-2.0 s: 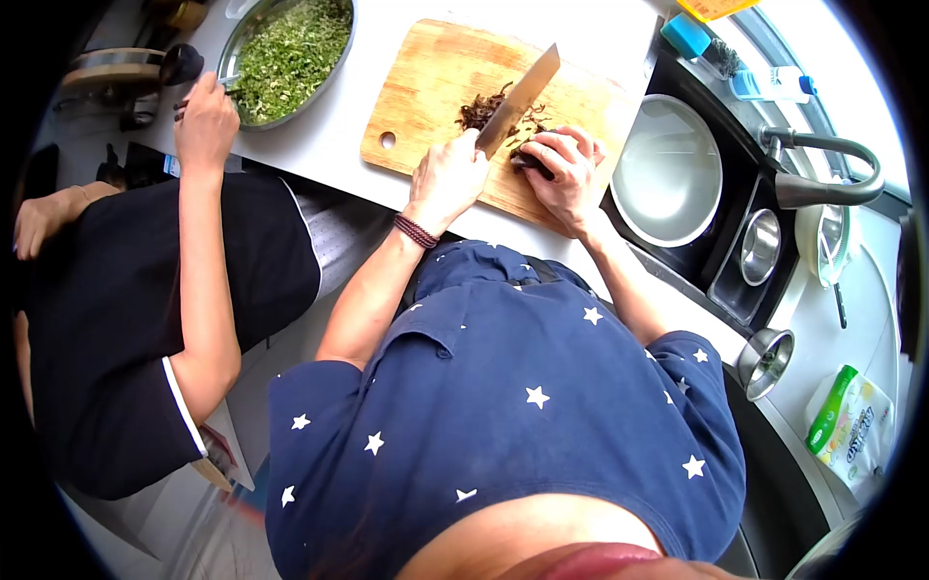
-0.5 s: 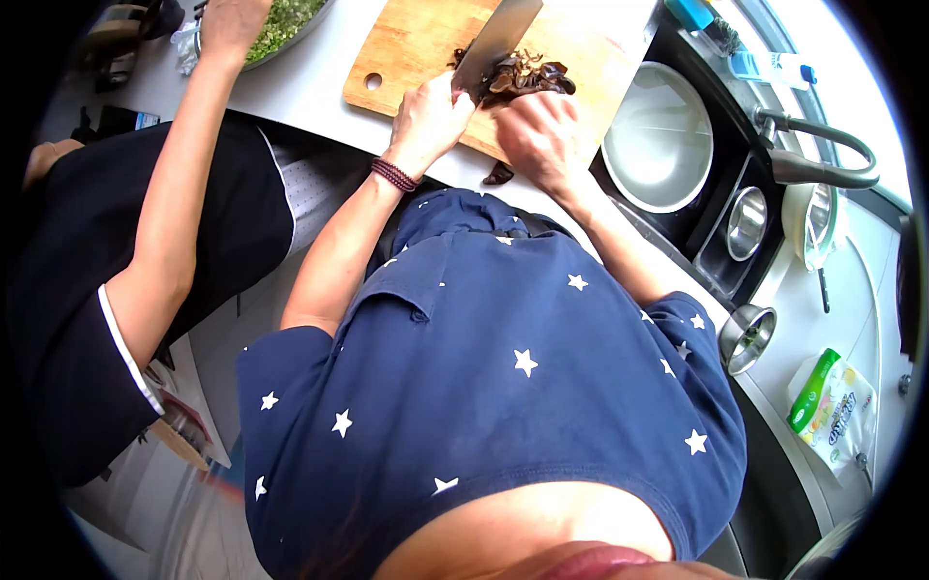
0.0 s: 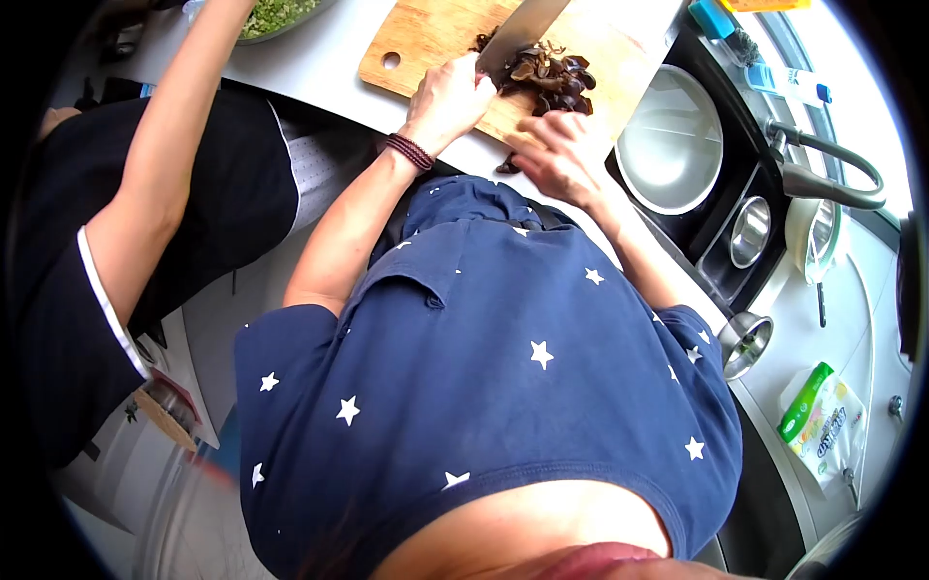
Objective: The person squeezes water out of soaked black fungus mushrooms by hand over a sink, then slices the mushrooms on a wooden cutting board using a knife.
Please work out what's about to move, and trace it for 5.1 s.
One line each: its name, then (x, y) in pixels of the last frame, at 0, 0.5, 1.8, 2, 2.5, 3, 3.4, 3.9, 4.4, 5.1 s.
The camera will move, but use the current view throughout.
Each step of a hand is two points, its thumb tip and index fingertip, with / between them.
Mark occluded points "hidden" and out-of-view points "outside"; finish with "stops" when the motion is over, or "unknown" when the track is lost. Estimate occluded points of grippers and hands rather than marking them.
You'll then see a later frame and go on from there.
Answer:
cleaver with wooden handle: (514, 38) (521, 32) (516, 45) (511, 46) (509, 45) (522, 53) (521, 71) (498, 107) (503, 104) (512, 107)
bunch of black fungus mushrooms: (557, 81) (557, 81) (552, 88) (556, 85) (544, 77) (544, 79) (537, 55) (553, 89) stops
left hand: (487, 77)/(480, 74) (490, 80)/(481, 79) (485, 99)/(481, 83) (481, 99)/(476, 84) (479, 98)/(475, 87) (495, 98)/(481, 91) (505, 104)/(489, 86) (336, 82)/(325, 80) (309, 60)/(311, 62) (439, 139)/(441, 134)
right hand: (523, 156)/(516, 145) (587, 92)/(589, 85) (538, 107)/(541, 87) (545, 104)/(551, 85) (544, 99)/(545, 82) (534, 96)/(541, 61) (527, 82)/(519, 36) (535, 80)/(529, 51) (537, 80)/(529, 51) (545, 84)/(542, 58)

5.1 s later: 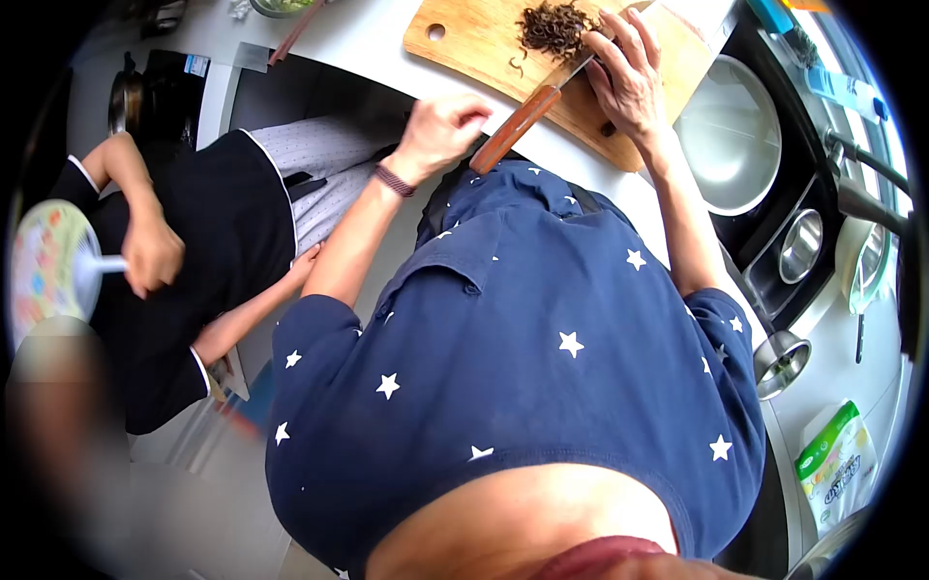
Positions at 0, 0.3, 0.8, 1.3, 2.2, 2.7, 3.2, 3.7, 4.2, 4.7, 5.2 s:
cleaver with wooden handle: (559, 84) (573, 78) (570, 74) (585, 74) (576, 53) (542, 17) (524, 22) (514, 33) (554, 32) (545, 31) (543, 11)
left hand: (483, 112)/(485, 108) (515, 114)/(519, 107) (496, 98)/(495, 95) (523, 106)/(523, 104) (454, 311)/(453, 311) (470, 438)/(473, 438) (475, 440)/(472, 441) (418, 543)/(415, 554) (449, 336)/(433, 332) (459, 357)/(447, 355) (435, 475)/(433, 484)
right hand: (594, 63)/(589, 36) (610, 52)/(601, 37) (595, 52)/(579, 24) (611, 43)/(601, 28) (595, 27)/(592, 13) (580, 3)/outside outside (505, 36)/(495, 25) (608, 10)/outside (599, 9)/outside outside

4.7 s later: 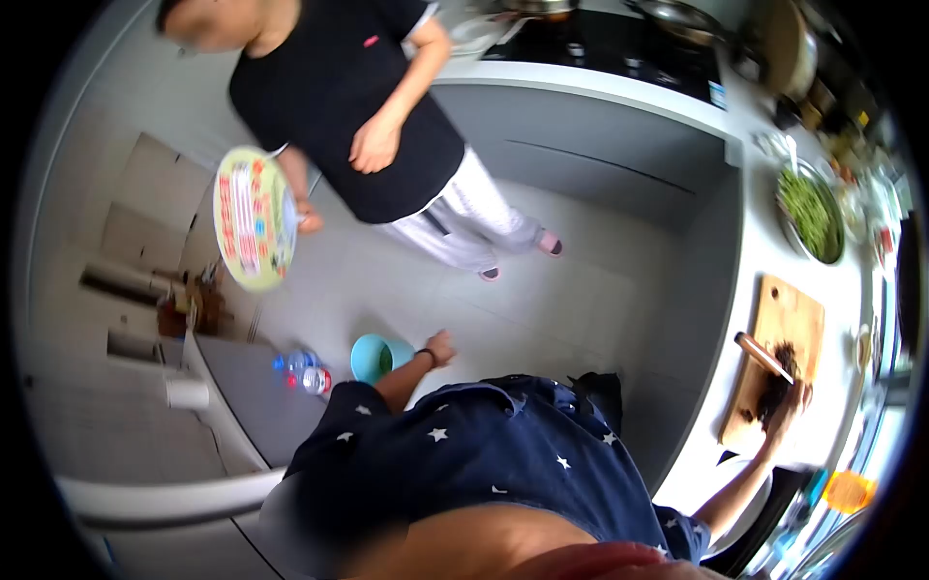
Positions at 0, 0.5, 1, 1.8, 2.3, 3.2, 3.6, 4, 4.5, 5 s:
cleaver with wooden handle: (771, 362) (781, 358) (766, 370) (784, 363) (791, 369) (792, 365) (794, 365) (789, 379) (790, 386) (789, 387)
small piece of black fungus: (746, 415) (746, 415) (746, 415) (746, 415) (762, 451) hidden hidden hidden hidden hidden
left hand: (448, 345)/(445, 330) (285, 327)/(269, 324) (752, 334)/(763, 318) (775, 354)/(776, 352) (776, 357)/(778, 355) (775, 354)/(777, 349) (777, 356)/(781, 351) (769, 361)/(773, 358) stops
right hand: (793, 388)/(798, 380) (799, 386)/(804, 380) (788, 383)/(789, 380) (751, 438)/(762, 451) (754, 448)/(757, 451) (780, 388)/(786, 396) (770, 382)/(780, 384) stops

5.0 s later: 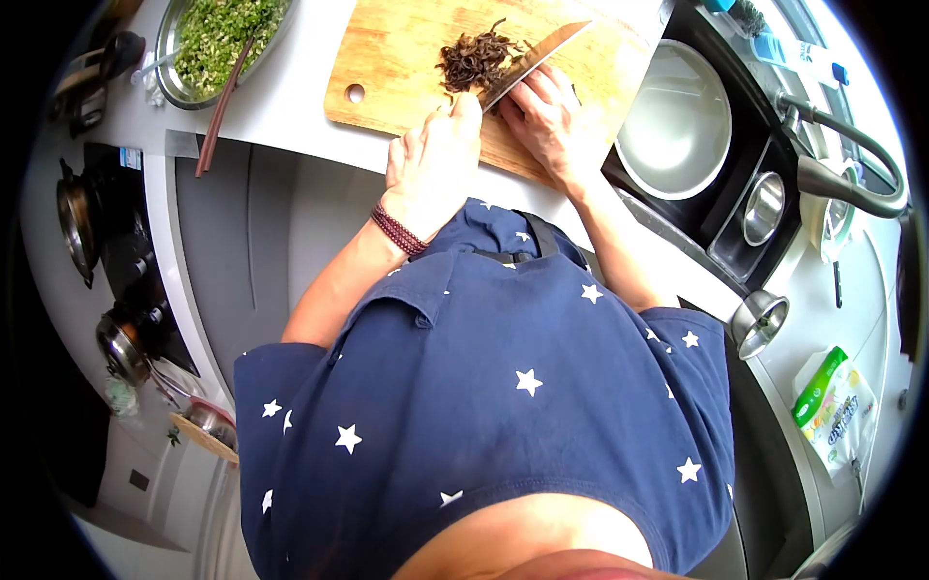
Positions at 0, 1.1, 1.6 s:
cleaver with wooden handle: (524, 71) (509, 66) (516, 49)
left hand: (466, 127)/(460, 111) (470, 122)/(464, 102) (471, 105)/(458, 99)
right hand: (510, 94)/(505, 82) (516, 108)/(524, 105) (518, 102)/(520, 91)

